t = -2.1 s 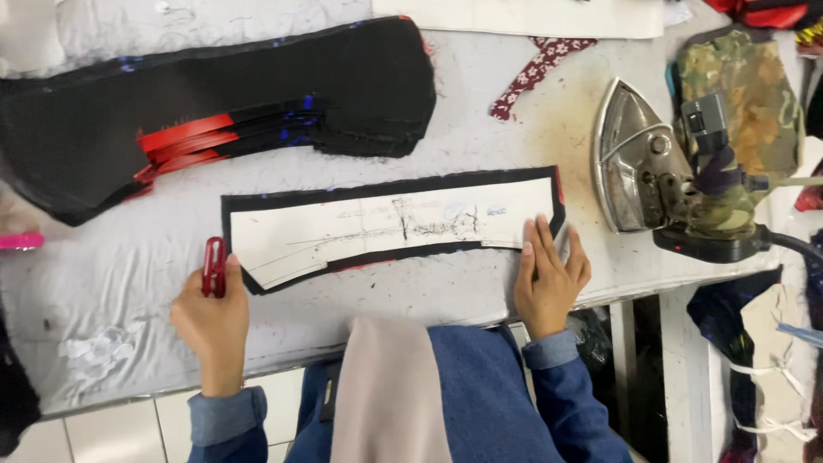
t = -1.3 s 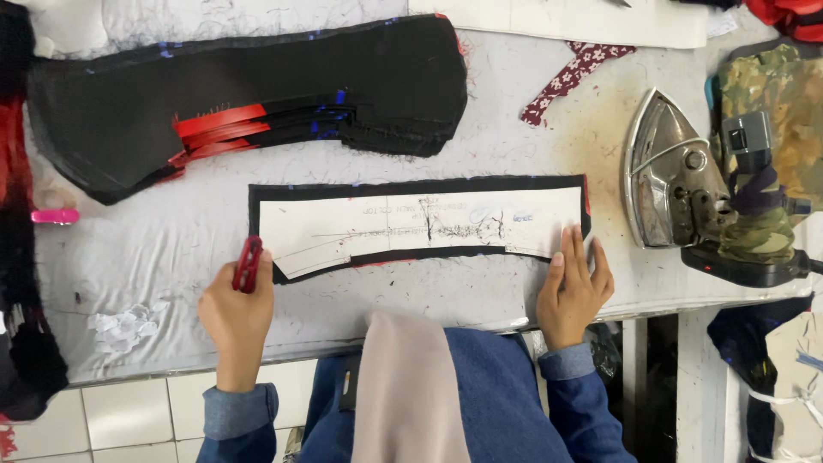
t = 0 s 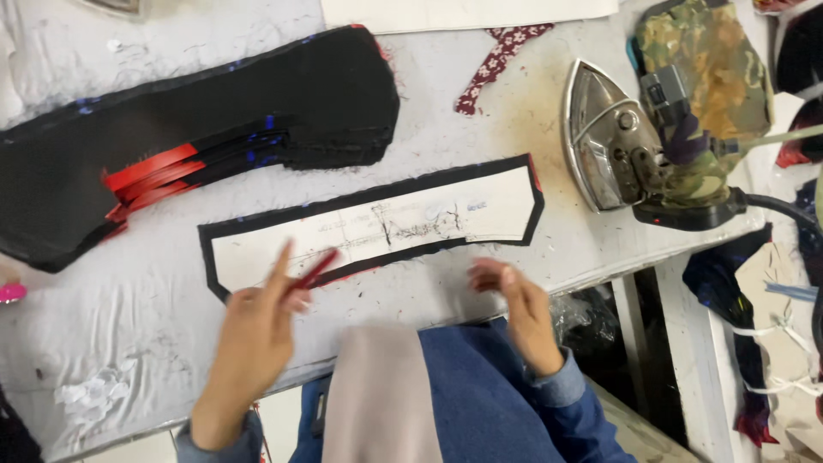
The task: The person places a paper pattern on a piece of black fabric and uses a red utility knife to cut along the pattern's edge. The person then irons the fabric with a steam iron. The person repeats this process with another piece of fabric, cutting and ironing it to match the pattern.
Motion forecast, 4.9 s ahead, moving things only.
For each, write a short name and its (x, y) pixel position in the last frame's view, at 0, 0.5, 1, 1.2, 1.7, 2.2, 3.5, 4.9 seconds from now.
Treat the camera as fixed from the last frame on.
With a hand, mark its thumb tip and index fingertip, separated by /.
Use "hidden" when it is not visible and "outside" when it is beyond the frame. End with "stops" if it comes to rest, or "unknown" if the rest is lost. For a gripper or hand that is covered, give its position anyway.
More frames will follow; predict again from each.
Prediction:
red thread snips: (312, 273) (496, 279) (511, 263) (487, 269) (464, 278) (459, 269) (337, 310) hidden
left hand: (295, 296)/(291, 241) (437, 286)/(446, 251) (446, 260)/(445, 223) (445, 258)/(444, 220) (444, 255)/(446, 219) (454, 254)/(463, 225) (305, 294)/(299, 270) (257, 298)/(265, 284)
right hand: (509, 274)/(474, 264) (502, 284)/(500, 264) (518, 267)/(505, 256) (495, 265)/(479, 273) (476, 259)/(460, 287) (472, 252)/(458, 281) (332, 301)/(321, 337) (319, 319)/(315, 337)

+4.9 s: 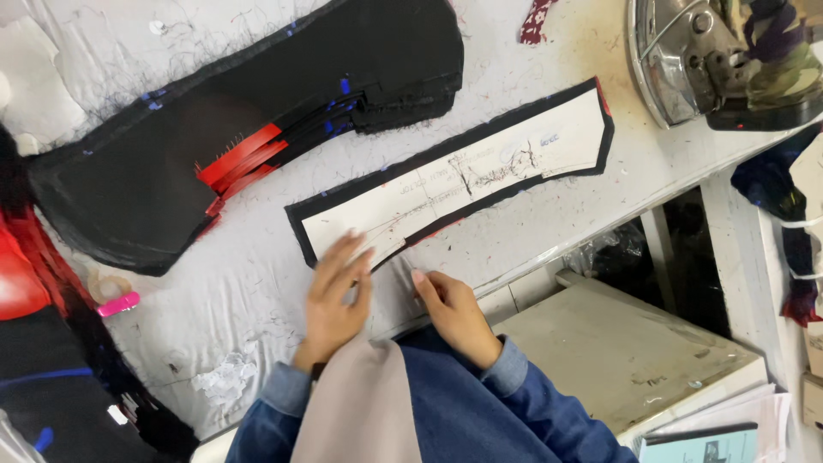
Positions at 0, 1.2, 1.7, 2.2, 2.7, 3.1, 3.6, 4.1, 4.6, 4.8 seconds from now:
steam iron with camouflage-wrapped handle: (714, 54) (714, 54) (639, 157) (567, 181) (595, 173) (523, 206) (554, 175) (494, 216) (490, 211) (560, 182)
left hand: (366, 266)/(374, 251) (520, 174)/(501, 171) (515, 178)/(492, 174) (485, 219)/(437, 186) (452, 209)/(429, 198) (405, 214)/(415, 208) (410, 243)/(385, 233) (380, 238)/(377, 232) (355, 261)/(332, 236) (413, 241)/(338, 214)
right hand: (419, 277)/(413, 295) outside (681, 194)/(645, 166) (560, 218)/(540, 181) (583, 211)/(574, 173) (508, 253)/(500, 213) (541, 210)/(542, 175) (463, 267)/(461, 228) (459, 262)/(455, 224) (550, 218)/(549, 189)

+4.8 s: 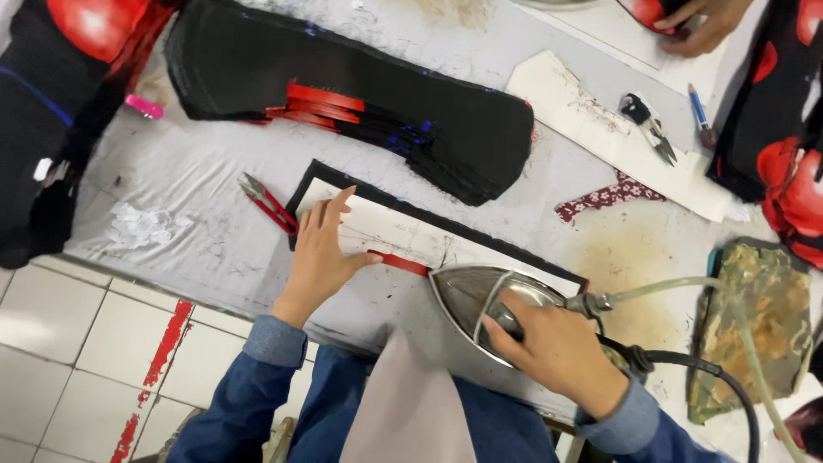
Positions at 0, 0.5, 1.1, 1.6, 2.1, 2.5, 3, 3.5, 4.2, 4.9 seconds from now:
white paper pattern with scribbles: (435, 247) (435, 247) (473, 225) (281, 287) stops
black fabric collar piece: (436, 243) (436, 243) (436, 243) (444, 251) (385, 78) (340, 68) (317, 67) stops
black fabric collar piece with cherry print: (58, 84) (58, 84) (58, 84) (58, 84) (58, 84) (58, 84) (58, 84) outside outside outside
steam iron with camouflage-wrapped handle: (517, 322) (665, 318) stops
small white sticker: (42, 168) (42, 168) (42, 168) (42, 168) (42, 168) (42, 168) (42, 168) (42, 168) outside (66, 244)
left hand: (380, 259)/(352, 190) (311, 239)/(324, 202) (305, 243)/(301, 200) (343, 209)/(320, 204) (219, 15)/(213, 40) (231, 162)/(228, 142) (6, 196)/outside outside outside (16, 258)/(8, 284)
right hand: (488, 327)/(505, 310) (645, 298)/(646, 272) (549, 264)/(550, 266) (551, 308)/(575, 312) (548, 134)/(574, 137) (391, 92)/(390, 68) (135, 109)/(117, 89) (19, 166)/(46, 180) outside outside

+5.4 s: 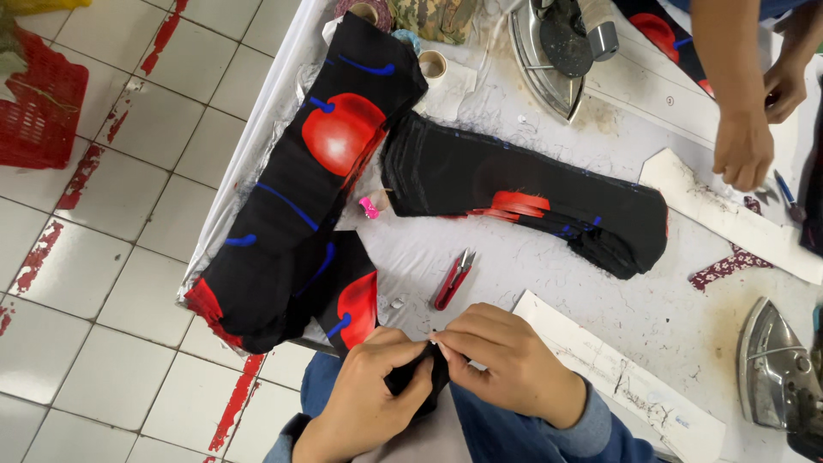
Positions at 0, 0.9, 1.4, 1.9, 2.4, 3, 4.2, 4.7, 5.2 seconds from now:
white paper pattern with scribbles: (617, 373) (617, 373) (617, 373) (617, 373) (617, 373) (617, 373) (605, 374) (540, 389) (540, 389)
black fabric collar piece with cherry print: (401, 376) (412, 378) (410, 374) (408, 371) (412, 372) (382, 372) (415, 382) (619, 418) (615, 318)
small white sticker: hidden hidden (445, 344) (435, 344) (437, 340) (419, 320) hidden hidden hidden
left hand: (431, 361)/(409, 388) (441, 368)/(456, 362) (442, 362)/(456, 340) (441, 359)/(445, 362) (448, 364)/(444, 378) (403, 359)/(379, 385) (454, 364)/(452, 354) (668, 440)/(664, 437) (514, 310)/(547, 305)
right hand: (442, 346)/(434, 339) (458, 346)/(436, 346) (455, 348)/(450, 324) (451, 354)/(441, 339) (452, 339)/(444, 335) (427, 318)/(424, 330) (593, 337)/(608, 346) outside/(648, 390) (757, 420)/(746, 383)

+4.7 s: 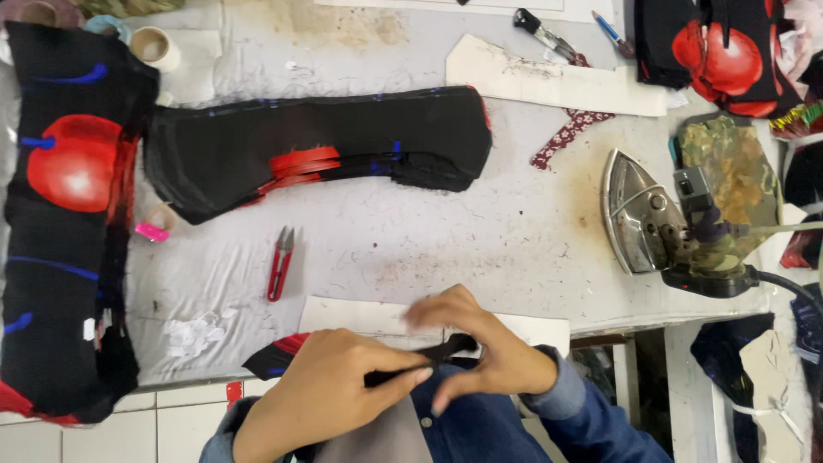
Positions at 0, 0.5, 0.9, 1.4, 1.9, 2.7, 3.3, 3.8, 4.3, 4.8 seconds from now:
white paper pattern with scribbles: (431, 325) (431, 325) (431, 325) (431, 325) (431, 325) (434, 327) (442, 246) (442, 254) (439, 253) (436, 252)
black fabric collar piece with cherry print: (392, 367) (445, 243) (448, 261) (458, 250) (448, 247) stops
left hand: (423, 375)/(435, 368) (326, 282)/(354, 265) (343, 250)/(315, 252) (324, 241)/(325, 227) (321, 230)/(316, 221) (337, 309)/(294, 303) (330, 231)/(320, 251) (337, 244)/(318, 258) (335, 238)/(313, 261) (335, 238)/(312, 264)
right hand: (443, 415)/(413, 327) (607, 284)/(582, 255) (582, 239)/(590, 247) (586, 226)/(588, 229) (575, 229)/(577, 246) (548, 316)/(571, 314) (562, 232)/(569, 246) (560, 237)/(573, 243) (556, 239)/(576, 241) (573, 251)/(596, 243)

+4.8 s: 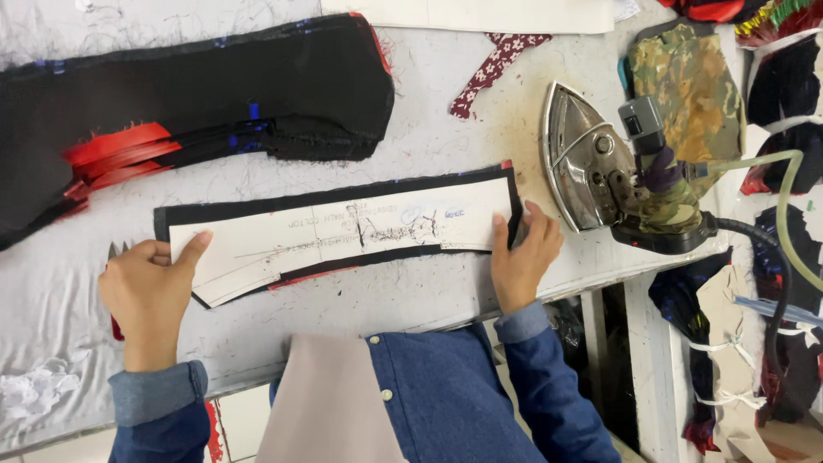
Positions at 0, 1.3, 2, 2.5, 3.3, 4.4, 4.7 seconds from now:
red thread snips: (117, 289) (117, 289) (117, 289) (117, 289) (117, 289) (113, 317) (112, 323)
left hand: (205, 234)/(179, 271) (177, 266)/(157, 268) (180, 262)/(162, 265) (183, 259)/(164, 266) (175, 263)/(155, 270) (161, 297)/(145, 287) (123, 335)/(99, 329)
right hand: (498, 218)/(527, 204) (477, 241)/(485, 223) (482, 241)/(489, 217) (487, 243)/(493, 217) (481, 248)/(486, 224) (542, 258)/(554, 237) (557, 257)/(561, 239)

